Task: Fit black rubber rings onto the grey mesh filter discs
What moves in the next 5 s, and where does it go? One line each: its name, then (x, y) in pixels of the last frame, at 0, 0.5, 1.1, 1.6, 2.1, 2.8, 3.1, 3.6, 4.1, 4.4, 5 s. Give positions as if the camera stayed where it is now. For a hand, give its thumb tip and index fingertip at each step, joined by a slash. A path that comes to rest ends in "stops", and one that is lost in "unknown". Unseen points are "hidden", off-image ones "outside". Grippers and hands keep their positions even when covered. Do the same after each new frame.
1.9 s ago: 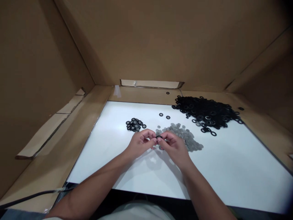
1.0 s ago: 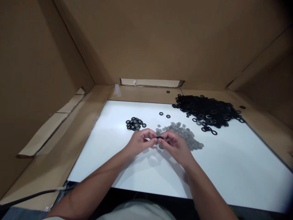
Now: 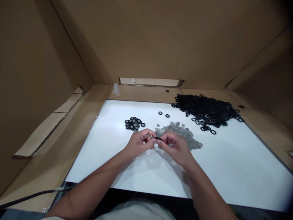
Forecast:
black rubber ring with grey mesh disc: (158, 139) (157, 137) (156, 136) (158, 136) (158, 137) (159, 137) (159, 137) (159, 138) (155, 132) (153, 129) (156, 132)
left hand: (156, 140)/(154, 139) (157, 139)/(155, 138) (155, 137)/(153, 137) (155, 137)/(155, 137) (155, 138)/(153, 138) (157, 138)/(155, 138) (156, 139)/(155, 138) (156, 139)/(155, 138) (152, 132)/(152, 133) (151, 131)/(150, 131) (152, 134)/(153, 132)
right hand: (158, 141)/(162, 145) (158, 139)/(159, 141) (156, 139)/(158, 140) (158, 137)/(158, 139) (157, 138)/(161, 142) (158, 138)/(159, 139) (158, 139)/(162, 142) (158, 139)/(162, 143) (155, 134)/(157, 137) (156, 133)/(156, 132) (158, 133)/(156, 130)

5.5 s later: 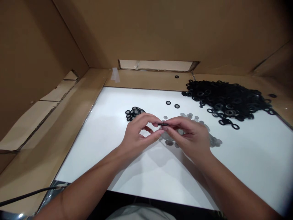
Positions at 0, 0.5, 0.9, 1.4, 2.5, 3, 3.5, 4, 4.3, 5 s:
black rubber ring with grey mesh disc: (163, 125) (157, 125) (156, 126) (158, 126) (159, 126) (160, 125) (158, 127) (159, 128) (159, 127) (157, 128)
left hand: (162, 131)/(162, 126) (159, 127)/(157, 128) (157, 128)/(155, 130) (159, 127)/(157, 130) (162, 127)/(160, 130) (160, 124)/(160, 127) (159, 123)/(158, 129) (161, 124)/(159, 129) (159, 123)/(157, 127) (158, 130)/(157, 133)
right hand: (165, 127)/(163, 126) (161, 129)/(161, 133) (160, 130)/(161, 135) (161, 128)/(161, 130) (162, 127)/(164, 131) (162, 126)/(163, 132) (159, 132)/(158, 126) (158, 133)/(160, 128) (161, 127)/(160, 125) (160, 129)/(161, 130)

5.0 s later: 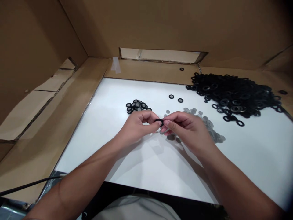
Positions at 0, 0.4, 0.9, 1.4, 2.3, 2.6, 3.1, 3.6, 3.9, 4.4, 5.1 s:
black rubber ring with grey mesh disc: (159, 122) (158, 124) (162, 119) (163, 119) (167, 121) (167, 122) (165, 117) (162, 118) (162, 116) (160, 117) (165, 118)
left hand: (161, 124)/(159, 127) (160, 126)/(156, 128) (164, 120)/(161, 123) (163, 118)/(162, 118) (161, 120)/(162, 121) (161, 120)/(163, 121) (161, 120)/(161, 119) (163, 119)/(161, 120) (162, 115)/(158, 123) (158, 111)/(155, 123) (163, 118)/(163, 115)
right hand: (163, 123)/(163, 124) (163, 122)/(163, 126) (166, 121)/(165, 118) (165, 121)/(164, 119) (174, 124)/(167, 122) (173, 124)/(165, 122) (170, 119)/(168, 118) (166, 119)/(164, 114) (163, 121)/(162, 115) (161, 124)/(159, 117) (166, 121)/(165, 118)

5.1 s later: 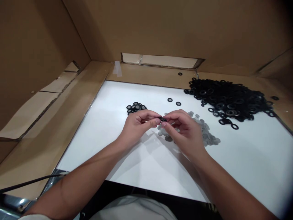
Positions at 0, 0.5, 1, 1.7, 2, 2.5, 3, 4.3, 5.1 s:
left hand: (161, 120)/(161, 118) (164, 123)/(170, 117) (162, 121)/(172, 121) (165, 122)/(170, 121) (162, 121)/(162, 123) (162, 122)/(162, 126) (162, 123)/(161, 126) (161, 121)/(160, 125) (168, 115)/(160, 120)
right hand: (164, 123)/(163, 120) (168, 125)/(167, 123) (169, 124)/(165, 123) (167, 124)/(164, 123) (165, 123)/(165, 115) (162, 128)/(159, 121) (160, 128)/(160, 123) (158, 127)/(158, 119) (163, 121)/(162, 116)

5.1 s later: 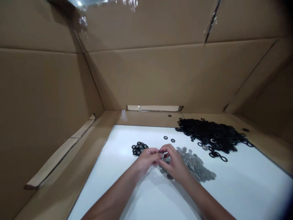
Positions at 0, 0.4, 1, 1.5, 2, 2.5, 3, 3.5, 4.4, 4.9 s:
black rubber ring with grey mesh disc: (162, 155) (160, 156) (159, 156) (159, 155) (159, 155) (159, 156) (160, 156) (159, 157) (159, 156) (145, 146)
left hand: (164, 153)/(159, 157) (161, 154)/(159, 157) (162, 156)/(160, 158) (161, 155)/(159, 158) (162, 156)/(159, 158) (162, 156)/(159, 159) (162, 157)/(159, 159) (162, 157)/(159, 159) (161, 155)/(159, 158) (144, 144)/(147, 145)
right hand: (162, 158)/(160, 154) (160, 158)/(160, 155) (160, 159)/(159, 155) (159, 160)/(158, 154) (160, 160)/(159, 154) (160, 161)/(159, 153) (161, 159)/(159, 154) (159, 160)/(161, 155) (158, 159)/(163, 152) (201, 141)/(201, 141)

